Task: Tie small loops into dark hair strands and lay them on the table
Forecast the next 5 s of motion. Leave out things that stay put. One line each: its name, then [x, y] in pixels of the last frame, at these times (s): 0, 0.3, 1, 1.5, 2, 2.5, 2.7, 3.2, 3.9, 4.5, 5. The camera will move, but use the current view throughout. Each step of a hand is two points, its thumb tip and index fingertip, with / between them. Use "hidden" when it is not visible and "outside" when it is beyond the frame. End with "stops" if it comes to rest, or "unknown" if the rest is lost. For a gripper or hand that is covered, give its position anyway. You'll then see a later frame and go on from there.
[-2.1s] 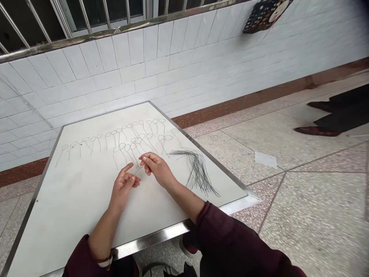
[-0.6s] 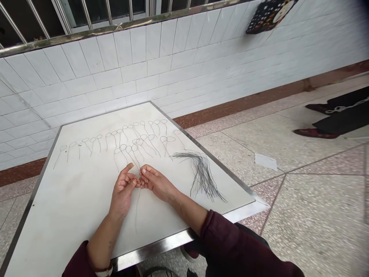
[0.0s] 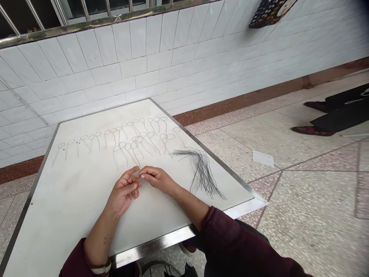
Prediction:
dark hair strand: [139, 178] [140, 181] [143, 175] [147, 182] [155, 191] [155, 189] [155, 189] [152, 190] [143, 191] [139, 191] [136, 186]
left hand: [138, 182]/[138, 168] [137, 185]/[139, 171] [127, 184]/[130, 172] [135, 176]/[132, 163] [130, 179]/[133, 163] [120, 175]/[123, 161] [124, 175]/[123, 159] [125, 175]/[126, 162] [124, 174]/[125, 161] [126, 173]/[124, 161] [127, 174]/[125, 161]
right hand: [140, 175]/[139, 178] [141, 178]/[140, 182] [146, 170]/[144, 174] [141, 170]/[139, 173] [139, 171]/[139, 175] [141, 168]/[140, 173] [141, 169]/[140, 173] [138, 171]/[138, 169] [136, 176]/[132, 171] [135, 177]/[133, 174] [134, 178]/[132, 175]

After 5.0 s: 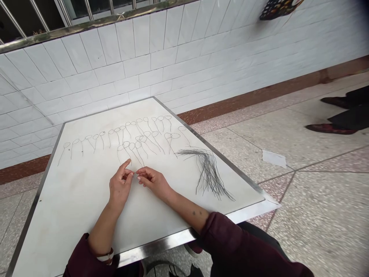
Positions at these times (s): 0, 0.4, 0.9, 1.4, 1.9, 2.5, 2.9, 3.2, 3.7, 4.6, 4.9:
dark hair strand: [140, 185] [136, 177] [135, 176] [135, 179] [135, 178] [134, 176] [133, 175] [133, 175] [130, 175] [154, 190] [156, 193]
left hand: [132, 173]/[129, 160] [132, 172]/[128, 160] [131, 172]/[128, 162] [132, 173]/[130, 163] [132, 172]/[129, 163] [130, 171]/[127, 163] [127, 169]/[124, 162] [123, 168]/[119, 161] [116, 167]/[111, 161] [131, 171]/[131, 164] [134, 175]/[135, 166]
right hand: [138, 178]/[137, 175] [138, 180]/[137, 176] [138, 180]/[135, 178] [141, 180]/[137, 181] [140, 180]/[136, 179] [142, 180]/[136, 178] [142, 180]/[137, 181] [143, 181]/[139, 183] [146, 183]/[141, 184] [143, 172]/[140, 170] [144, 174]/[139, 173]

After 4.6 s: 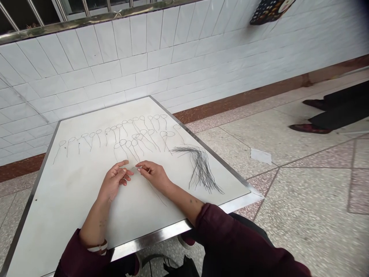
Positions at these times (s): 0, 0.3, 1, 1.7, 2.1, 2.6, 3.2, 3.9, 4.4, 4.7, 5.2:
dark hair strand: [150, 185] [152, 189] [146, 180] [152, 189] [157, 186] [149, 181] [155, 174] [186, 159] [194, 154] hidden hidden
left hand: [127, 168]/[128, 162] [131, 171]/[131, 163] [128, 175]/[129, 163] [133, 172]/[133, 162] [130, 175]/[135, 164] [127, 170]/[125, 159] [130, 169]/[126, 160] [188, 195]/[173, 178] [115, 161]/[109, 154] [114, 154]/[105, 148] [109, 156]/[103, 147]
right hand: [139, 169]/[137, 167] [140, 171]/[135, 170] [143, 171]/[137, 171] [141, 171]/[136, 170] [141, 170]/[138, 172] [142, 167]/[141, 169] [151, 157]/[150, 158] [187, 141]/[184, 142] [194, 148]/[192, 149] [195, 147]/[194, 148] [175, 160]/[170, 160]

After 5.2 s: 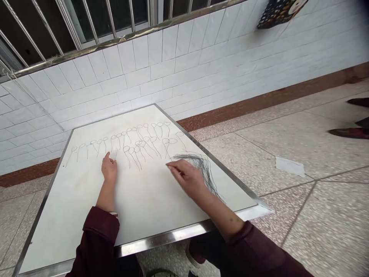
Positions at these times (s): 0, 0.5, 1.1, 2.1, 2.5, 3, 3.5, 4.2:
looped dark hair strand: [115, 157] [114, 159] [121, 175] [140, 178] [150, 188] [154, 192] [158, 196] [162, 183]
left hand: [113, 161]/[109, 153] [111, 163]/[106, 155] [122, 183]/[116, 168] [136, 175]/[132, 164] [139, 176]/[137, 164] [137, 177]/[138, 164] [140, 185]/[143, 171] [125, 177]/[126, 166]
right hand: [171, 167]/[167, 166] [152, 182]/[148, 183] [137, 172]/[134, 172] [141, 172]/[142, 173] [148, 171]/[146, 173] [147, 174]/[141, 176] [146, 181]/[143, 183] [153, 170]/[151, 172]

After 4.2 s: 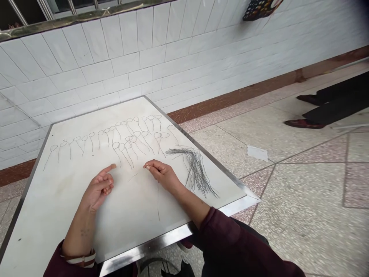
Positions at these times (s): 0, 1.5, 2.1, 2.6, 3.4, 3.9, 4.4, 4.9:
looped dark hair strand: [157, 183] [150, 188] [144, 193] [142, 195] [132, 192] [132, 189] [129, 180] [126, 179]
left hand: [116, 179]/[116, 166] [112, 176]/[113, 162] [127, 180]/[129, 166] [126, 179]/[126, 164] [125, 178]/[125, 165] [122, 177]/[123, 165] [124, 178]/[124, 166] [119, 174]/[118, 163]
right hand: [147, 168]/[144, 170] [142, 171]/[139, 173] [135, 179]/[132, 179] [134, 180]/[133, 178] [130, 186]/[129, 180] [133, 184]/[129, 180] [136, 184]/[130, 180] [134, 186]/[129, 183]

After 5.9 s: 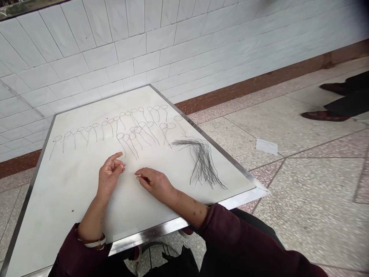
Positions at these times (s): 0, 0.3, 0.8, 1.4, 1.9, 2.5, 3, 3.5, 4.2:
looped dark hair strand: [131, 172] [132, 171] [131, 172] [129, 174] [132, 172] [136, 170] [138, 171] [149, 184] [151, 179]
left hand: [124, 164]/[122, 154] [128, 166]/[127, 156] [126, 166]/[125, 156] [123, 164]/[121, 155] [129, 167]/[127, 157] [130, 167]/[130, 155] [132, 171]/[132, 157] [128, 168]/[131, 156] [130, 176]/[134, 162]
right hand: [139, 177]/[136, 175] [138, 174]/[135, 175] [139, 177]/[135, 177] [138, 180]/[133, 179] [137, 176]/[135, 177] [139, 171]/[137, 169] [142, 171]/[137, 171] [142, 169]/[138, 169] [146, 171]/[141, 173]

